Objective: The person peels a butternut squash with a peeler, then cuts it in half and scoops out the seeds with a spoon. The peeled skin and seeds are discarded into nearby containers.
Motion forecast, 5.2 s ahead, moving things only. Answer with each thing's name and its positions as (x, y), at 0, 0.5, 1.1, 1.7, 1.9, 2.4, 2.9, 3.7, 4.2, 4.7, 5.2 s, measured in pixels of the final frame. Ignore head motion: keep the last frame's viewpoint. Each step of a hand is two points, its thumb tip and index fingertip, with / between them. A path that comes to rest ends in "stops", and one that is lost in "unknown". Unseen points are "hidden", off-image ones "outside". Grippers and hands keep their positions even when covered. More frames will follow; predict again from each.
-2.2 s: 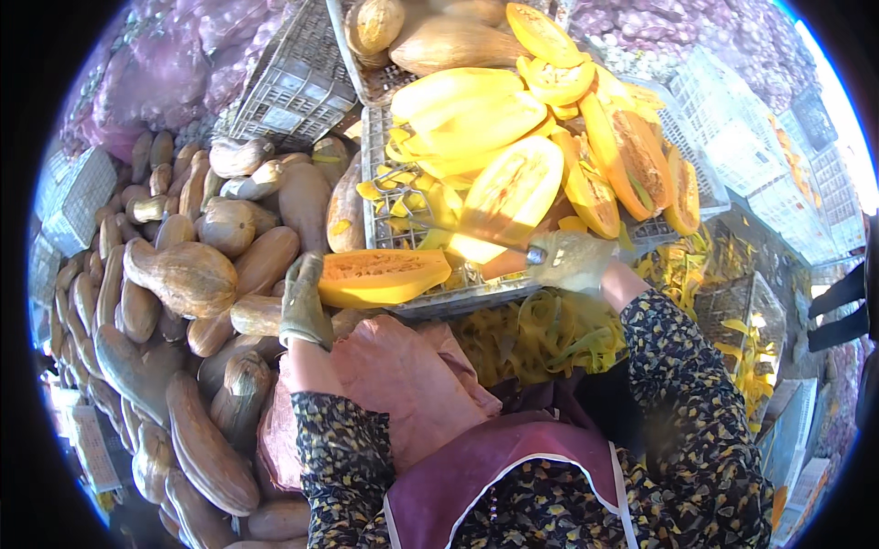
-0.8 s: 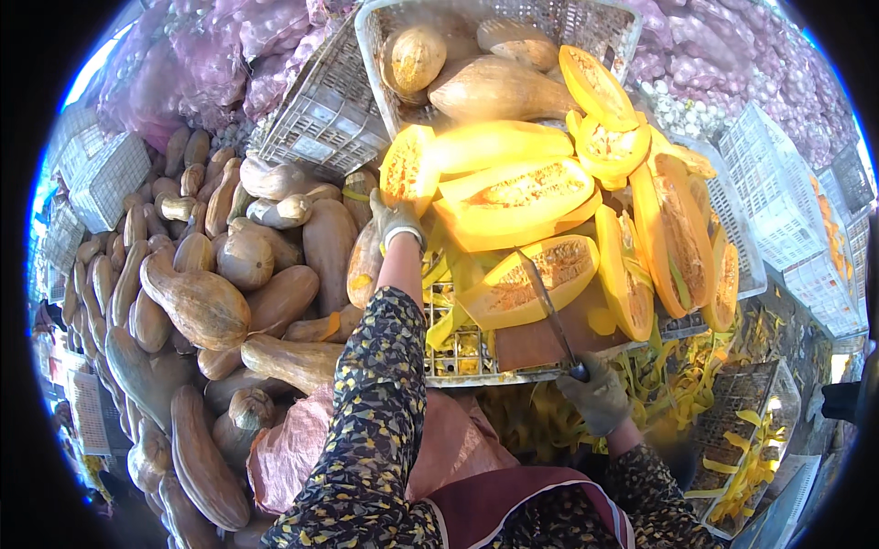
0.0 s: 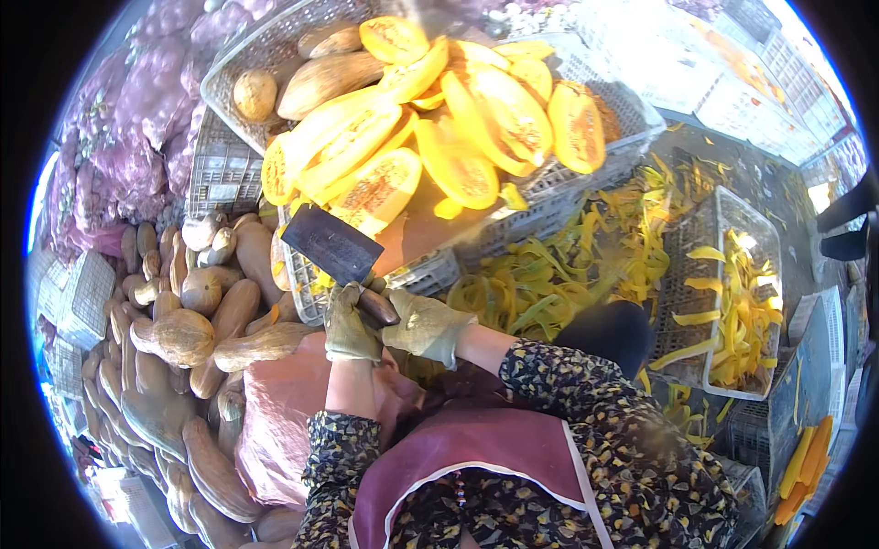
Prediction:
cleaver with wooden handle: (336, 251) (667, 183) hidden hidden hidden hidden hidden hidden hidden hidden hidden
peeled squash half, oblong: (577, 128) (577, 128) (577, 128) (577, 128) (573, 136) (630, 161) (622, 143) (565, 114) stops
metal spoon: hidden hidden hidden hidden hidden hidden hidden (467, 161) hidden hidden (456, 272)
left hand: (354, 287)/(359, 271) (364, 279)/(363, 264) (387, 248)/(386, 236) (384, 181)/(383, 160) (456, 167)/(453, 145) (567, 131)/(566, 125) (576, 111)/(571, 107) (475, 159)/(474, 159) (493, 252)/(492, 244) (495, 246)/(495, 239) (471, 265)/(473, 256)
right hand: (389, 335)/(395, 309) (623, 294)/(625, 277) (721, 325)/(709, 328) (593, 150)/(606, 155) (582, 156)/(582, 158) (625, 213)/(634, 195) (632, 169)/(629, 164) (484, 198)/(488, 174) (616, 112)/(618, 109) (588, 95)/(593, 101) (711, 189)/(725, 183)

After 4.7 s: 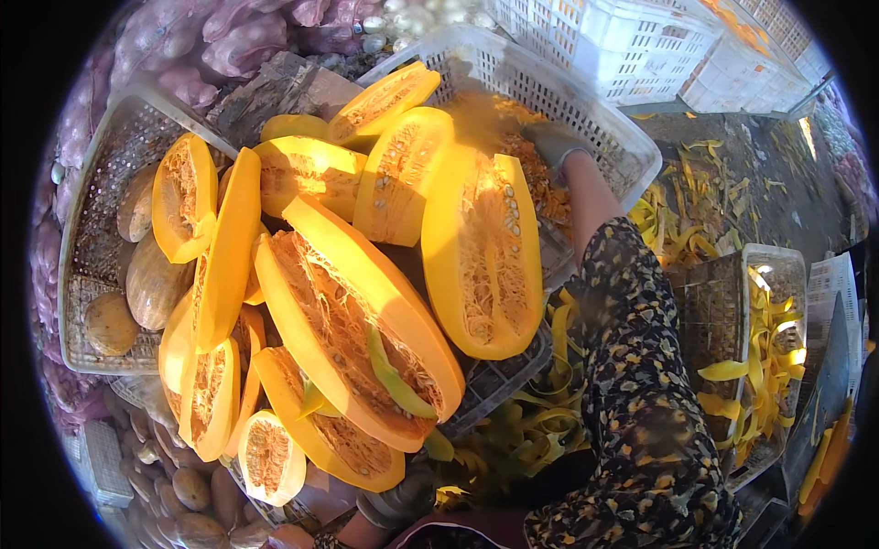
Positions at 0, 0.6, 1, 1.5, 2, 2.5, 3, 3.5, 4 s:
metal spoon: hidden (400, 505) (337, 488) (266, 458) (201, 418) stops
bunch of squash peels: hidden hidden hidden (473, 461) (488, 461) (527, 420) (757, 404) hidden hidden
bunch of squash peels: hidden hidden hidden hidden hidden hidden hidden (510, 456) (483, 454)
left hand: (433, 465)/(429, 469) (410, 506)/(408, 500) (213, 408)/(198, 394) (395, 488)/(410, 491) (464, 466)/(452, 457) (533, 479)/(530, 439) (575, 453)/(576, 416) (432, 491)/(445, 497) (427, 442)/(454, 431)
right hand: (523, 127)/(533, 127) (753, 332)/(771, 295) (521, 452)/(530, 423) (593, 386)/(604, 376) (501, 401)/(507, 385) (550, 446)/(550, 419) (824, 355)/(835, 334) (575, 402)/(588, 397) (487, 431)/(486, 410)

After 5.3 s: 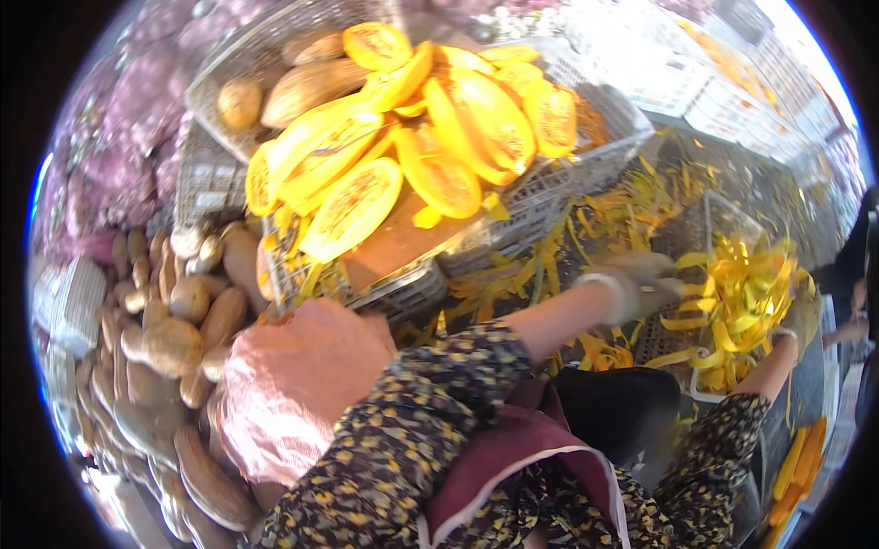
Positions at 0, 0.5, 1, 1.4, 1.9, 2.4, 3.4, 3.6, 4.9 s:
peeled squash half, broad with flat end: (353, 209) (371, 210) (284, 204) (258, 277) (177, 296) (179, 287) (185, 286) (188, 283) (191, 283)
bunch of squash peels: (742, 295) (709, 303) hidden hidden hidden hidden hidden hidden hidden
small heap of peel scraps: (299, 247) (299, 247) (299, 247) (299, 247) (308, 289) (337, 292) (360, 291) (366, 290) hidden
left hand: (653, 277)/(651, 262) (334, 231)/(331, 221) (233, 227)/(235, 191) (222, 303)/(222, 295) (161, 345)/(163, 331) (155, 341)/(159, 325) (158, 332)/(160, 317) stops
right hand: (799, 267)/(789, 265) (394, 228)/(402, 214) (325, 209)/(296, 179) (350, 226)/(347, 210) (327, 253)/(328, 245) (345, 254)/(345, 243) (382, 306)/(372, 296) (398, 303)/(379, 297) (380, 271)/(371, 259)

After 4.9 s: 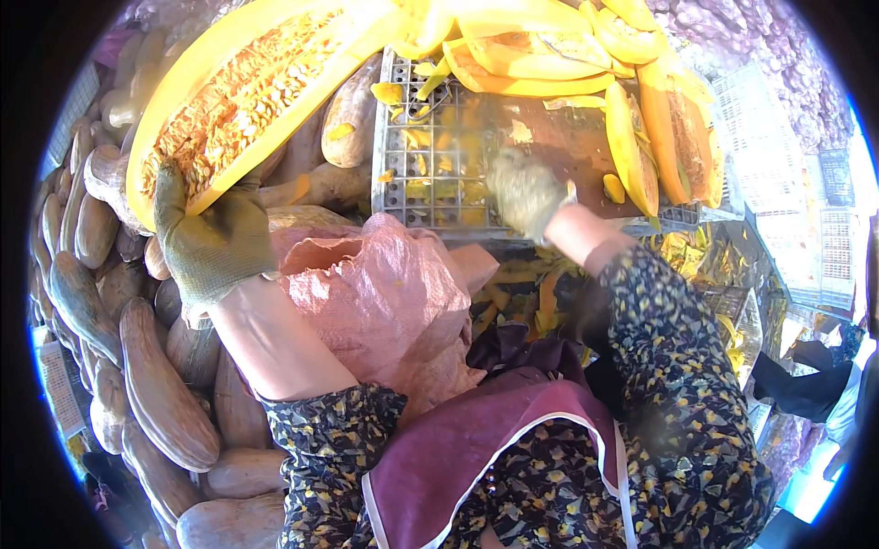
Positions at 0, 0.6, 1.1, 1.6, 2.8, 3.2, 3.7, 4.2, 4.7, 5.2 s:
peeled squash half, broad with flat end: (250, 99) (354, 105) (419, 126) (443, 134) (436, 143) (434, 137) (439, 135) (432, 134) (443, 125) (432, 132)
metal spoon: (569, 56) hidden hidden hidden (533, 141) (488, 138) (508, 151) (464, 150) (397, 151) (493, 139)
left hand: (169, 163)/(176, 138) (269, 114)/(275, 102) (377, 113)/(356, 87) (372, 76)/(378, 67) (360, 77)/(385, 77) (367, 75)/(384, 73) (364, 74)/(389, 69) (363, 76)/(392, 71) (368, 73)/(396, 68) (370, 66)/(390, 67)
right hand: (507, 200)/(495, 179) (485, 234)/(490, 207) (561, 227)/(566, 218) (577, 60)/(574, 54) (523, 179)/(509, 142) (474, 154)/(483, 163) (508, 174)/(476, 131) (465, 156)/(443, 139) (429, 181)/(401, 151) (494, 150)/(475, 138)

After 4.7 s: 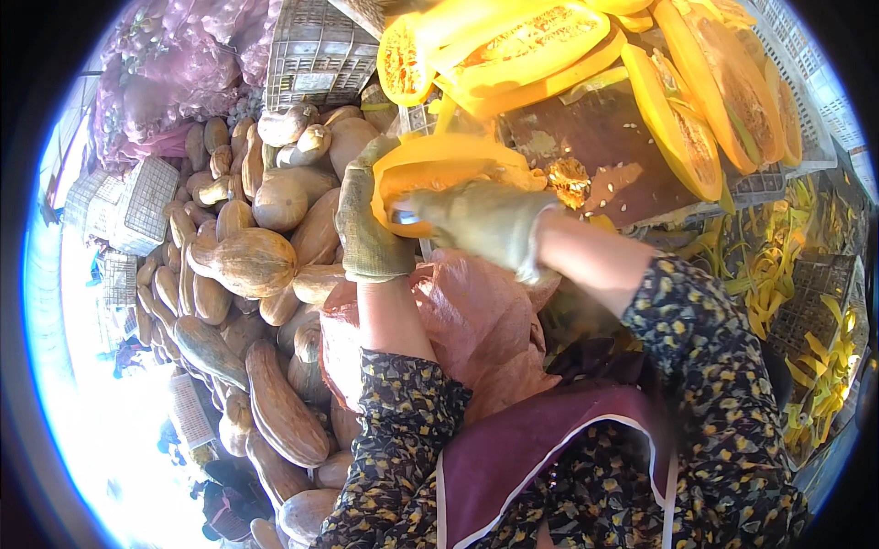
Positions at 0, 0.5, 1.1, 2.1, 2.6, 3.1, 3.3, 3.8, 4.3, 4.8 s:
peeled squash half, broad with flat end: (442, 176) (437, 184) (432, 181) (449, 186) (455, 184) (451, 193) (449, 199) (440, 150) (749, 316) hidden
metal spoon: (407, 215) (481, 180) (449, 177) (540, 176) (549, 179) (525, 175) (545, 175) (616, 180) (834, 147) hidden
left hand: (352, 165)/(383, 141) (355, 155)/(383, 138) (362, 151)/(385, 132) (364, 152)/(391, 133) (372, 156)/(395, 133) (407, 169)/(402, 140) (412, 186)/(395, 143) (362, 205)/(353, 151) (658, 263)/(667, 212) (625, 169)/(621, 134)
right hand: (448, 229)/(423, 205) (491, 187)/(487, 171) (484, 193)/(473, 183) (537, 186)/(524, 175) (527, 197)/(545, 182) (564, 195)/(547, 175) (588, 185)/(561, 159) (604, 201)/(590, 181) (725, 304)/(709, 293) unknown

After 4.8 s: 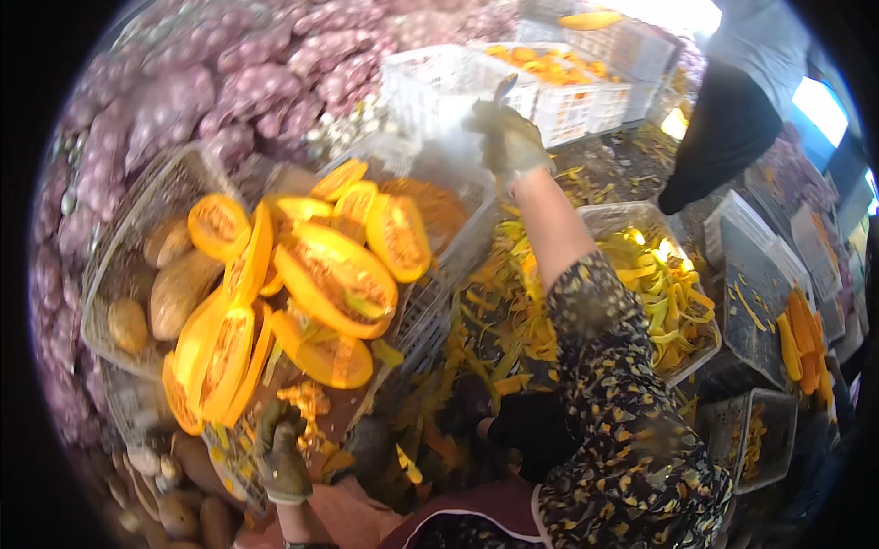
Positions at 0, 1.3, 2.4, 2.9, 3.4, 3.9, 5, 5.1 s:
peeled squash half, split end: (323, 350) (351, 424) (239, 454) (244, 462) (249, 466) (254, 470) stops
metal spoon: (504, 91) (422, 399) (226, 401) (282, 305) (370, 341) (259, 461) (234, 475) (252, 455)
left hand: (282, 427)/(277, 402) (279, 440)/(252, 413) (216, 464)/(217, 451) (211, 473)/(200, 463) (202, 476)/(201, 456) (195, 488)/(200, 462) stops
right hand: (490, 110)/(483, 114) (412, 430)/(400, 412) (236, 430)/(233, 414) (290, 328)/(297, 318) (380, 357)/(382, 347) (279, 473)/(279, 468) (240, 483)/(253, 472) (251, 466)/(264, 455)

